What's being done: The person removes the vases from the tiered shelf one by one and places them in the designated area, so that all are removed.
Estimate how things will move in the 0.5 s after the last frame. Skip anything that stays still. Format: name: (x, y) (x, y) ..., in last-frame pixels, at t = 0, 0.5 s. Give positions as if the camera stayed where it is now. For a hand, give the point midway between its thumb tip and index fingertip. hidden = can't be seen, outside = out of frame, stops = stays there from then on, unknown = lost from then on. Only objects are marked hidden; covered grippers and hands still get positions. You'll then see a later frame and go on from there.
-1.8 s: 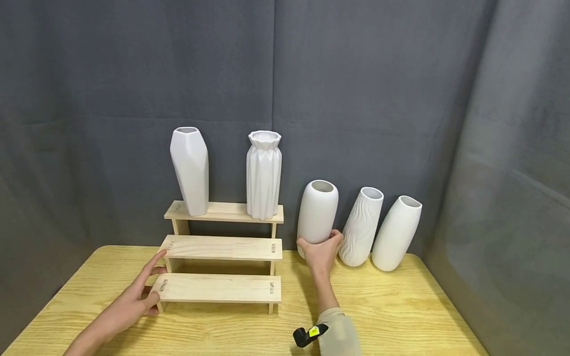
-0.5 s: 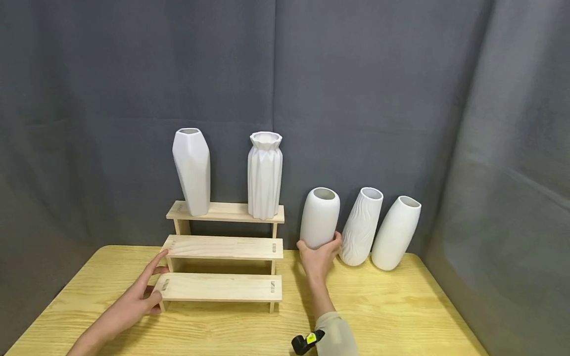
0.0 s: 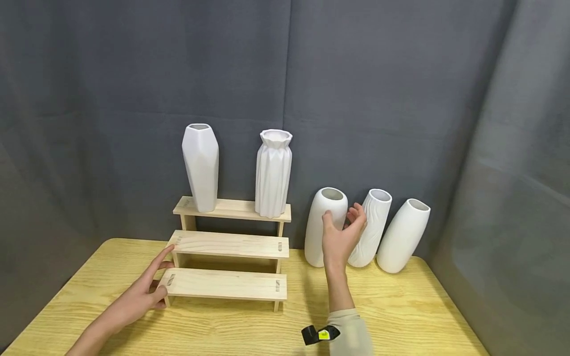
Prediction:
right hand: (339, 206) (334, 192)

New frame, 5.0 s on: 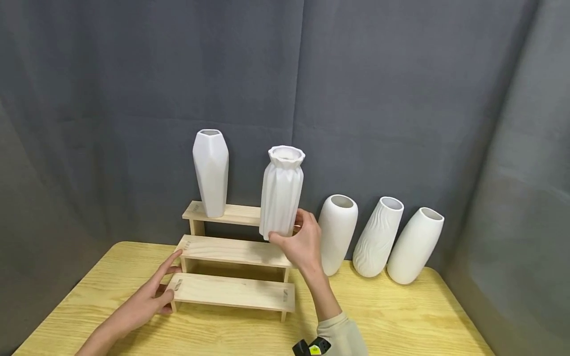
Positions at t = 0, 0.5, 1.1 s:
ribbed white vase with ruffled rim: (281, 194) (294, 206) (318, 231)
right hand: (282, 221) (293, 232) (318, 256)

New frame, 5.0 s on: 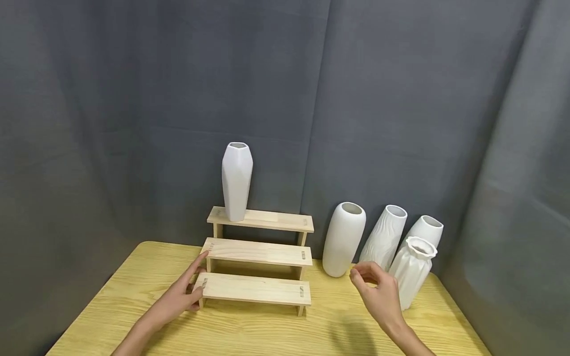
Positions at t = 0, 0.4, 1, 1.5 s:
right hand: (350, 265) (310, 256) (277, 234) (256, 200)

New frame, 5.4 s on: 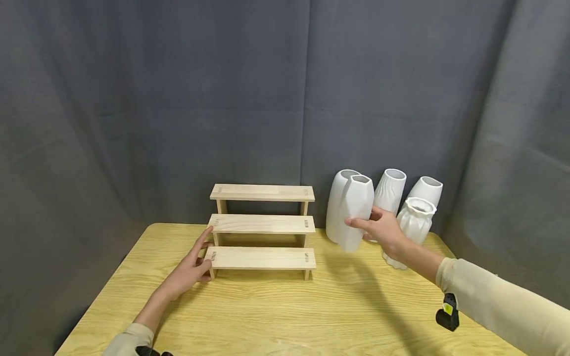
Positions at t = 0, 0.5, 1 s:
faceted white vase: (356, 213) (364, 225) (371, 228)
right hand: (348, 212) (354, 223) (361, 224)

